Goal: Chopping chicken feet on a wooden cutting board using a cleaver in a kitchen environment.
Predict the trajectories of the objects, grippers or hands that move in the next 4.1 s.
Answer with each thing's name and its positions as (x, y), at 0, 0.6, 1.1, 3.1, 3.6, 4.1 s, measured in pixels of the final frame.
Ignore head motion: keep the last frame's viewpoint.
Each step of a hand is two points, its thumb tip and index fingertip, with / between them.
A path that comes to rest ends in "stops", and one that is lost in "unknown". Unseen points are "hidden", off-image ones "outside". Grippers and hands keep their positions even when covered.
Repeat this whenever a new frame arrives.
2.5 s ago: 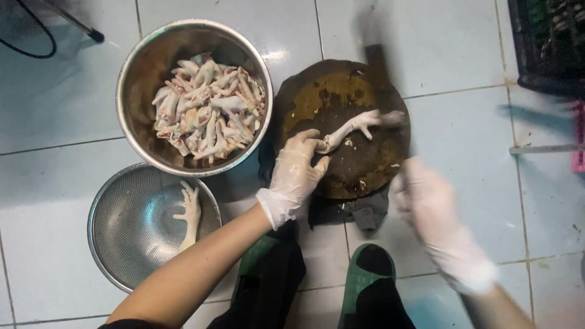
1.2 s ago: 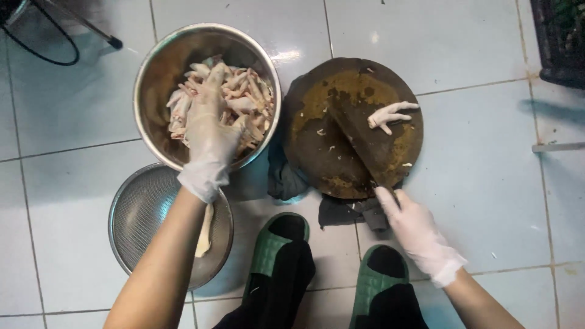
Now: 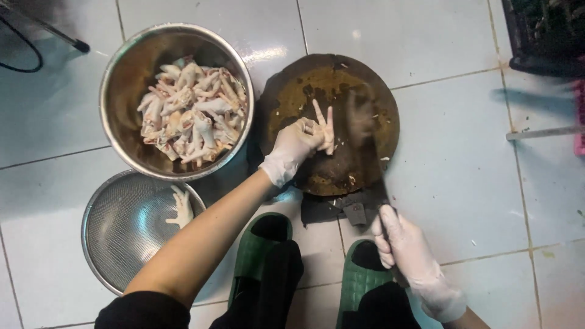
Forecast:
steel cleaver: (367, 146) (360, 152) (366, 163) (337, 143) (339, 158) (338, 157)
pale pink chicken foot: (325, 133) (330, 139) (337, 135) (321, 139) (330, 135) (326, 135)
left hand: (323, 137)/(319, 136) (323, 145)/(322, 141) (334, 136)/(325, 125) (314, 132)/(306, 127) (323, 141)/(321, 142) (311, 125)/(314, 124)
right hand: (383, 208)/(377, 234) (376, 219)/(369, 243) (383, 212)/(373, 246) (352, 198)/(357, 215) (347, 213)/(365, 219) (345, 203)/(360, 207)

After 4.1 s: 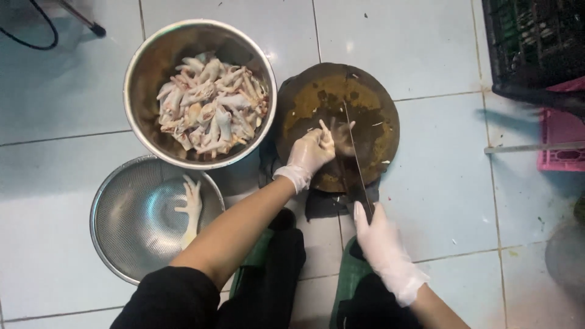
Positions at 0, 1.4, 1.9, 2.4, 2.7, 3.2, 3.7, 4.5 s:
steel cleaver: (350, 157) (348, 135) (432, 70) (346, 142) (344, 142) (339, 121) (339, 128) (390, 160)
pale pink chicken foot: (333, 137) (335, 140) (335, 140) (335, 140) (335, 140) (338, 135) (344, 142) (348, 124)
left hand: (319, 127)/(321, 126) (324, 160)/(320, 143) (302, 170)/(298, 159) (300, 176)/(293, 168) (333, 160)/(331, 146) (336, 154)/(332, 151) (330, 160)/(328, 156) (355, 145)/(357, 129)
right hand: (356, 199)/(366, 204) (357, 189)/(365, 196) (406, 159)/(396, 161) (348, 195)/(358, 206) (347, 193)/(361, 198) (344, 176)/(359, 180) (350, 184)/(361, 191) (388, 209)/(384, 225)

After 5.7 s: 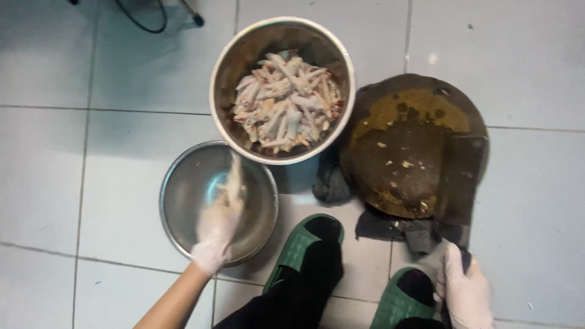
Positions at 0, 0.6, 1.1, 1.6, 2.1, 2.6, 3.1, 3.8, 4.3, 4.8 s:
steel cleaver: (459, 187) (489, 186) outside (417, 161) (406, 144) (410, 145) (413, 172) (486, 173) (483, 183) (469, 188)
cream-colored chicken foot: (234, 185) (448, 144) (452, 152) (452, 152) (437, 142) (437, 147) (438, 144) (440, 148) (428, 157) (436, 147)
chicken shank piece: hidden hidden hidden (397, 161) (394, 155) (395, 158) (379, 170) (246, 87) stops
left hand: (240, 201)/(233, 197) (397, 158)/(405, 147) (355, 177)/(354, 152) (379, 181)/(379, 158) (397, 167)/(397, 160) (394, 167)/(398, 166) (384, 173)/(392, 167) (429, 147)/(434, 138) (416, 153)/(422, 147) (441, 159)/(428, 137)
right hand: (451, 247)/(445, 266) (462, 255)/(456, 264) outside/(560, 187) (421, 213)/(437, 221) (417, 202)/(436, 209) (417, 204)/(430, 220) (422, 232)/(435, 246) (466, 242)/(455, 255) (466, 248)/(462, 268) (460, 250)/(453, 271)

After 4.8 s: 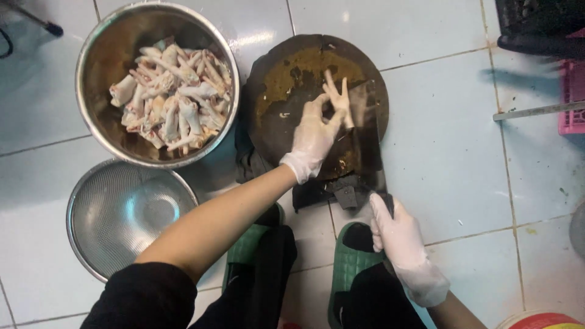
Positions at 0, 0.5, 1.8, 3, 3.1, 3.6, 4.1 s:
steel cleaver: (367, 135) (355, 140) (332, 132) (336, 125) (336, 126) (331, 91) (332, 81)
cream-colored chicken foot: (341, 102) (313, 121) (311, 128) (326, 121) (326, 121) (327, 116) (329, 117)
left hand: (342, 114)/(329, 95) (315, 141)/(309, 122) (314, 135)/(307, 137) (321, 135)/(320, 128) (322, 135)/(321, 125) (327, 131)/(325, 121) (326, 130)/(324, 122)
right hand: (373, 196)/(372, 217) (366, 206)/(364, 226) (358, 197)/(358, 216) (360, 189)/(366, 200) (359, 188)/(367, 198) (348, 151)/(358, 170) (345, 135)/(349, 161)

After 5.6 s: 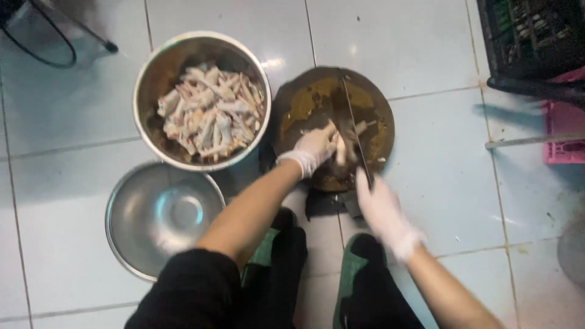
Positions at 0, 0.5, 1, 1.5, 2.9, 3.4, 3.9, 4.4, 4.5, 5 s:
steel cleaver: (348, 123) (351, 120) (361, 89) (351, 137) (353, 128) (434, 73) (357, 120) (355, 128) (356, 116) (462, 70)
cream-colored chicken foot: (340, 144) (339, 139) (339, 139) (336, 140) (350, 124) stops
left hand: (333, 140)/(332, 136) (305, 160)/(307, 151) (315, 163)/(313, 155) (338, 152)/(332, 149) (317, 145)/(315, 140) (301, 147)/(302, 141) (297, 154)/(298, 147) stops
right hand: (357, 169)/(361, 185) (363, 171)/(370, 180) (374, 167)/(369, 183) (369, 192)/(373, 209) (366, 176)/(371, 195) (383, 170)/(383, 182) (370, 171)/(366, 192) (364, 172)/(366, 187) (366, 173)/(364, 195) (429, 144)/(398, 163)

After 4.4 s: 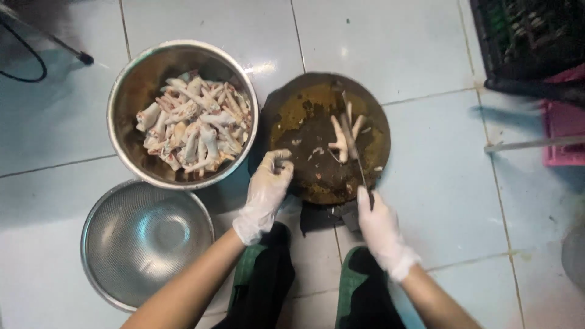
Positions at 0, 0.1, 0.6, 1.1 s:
steel cleaver: (349, 137) (349, 124) (465, 75) (355, 137)
left hand: (291, 166)/(290, 157) (290, 166)/(289, 156) (287, 164)/(288, 154) (305, 168)/(304, 155)
right hand: (360, 184)/(364, 198) (363, 185)/(362, 207) (432, 158)/(397, 178) (371, 184)/(362, 213)

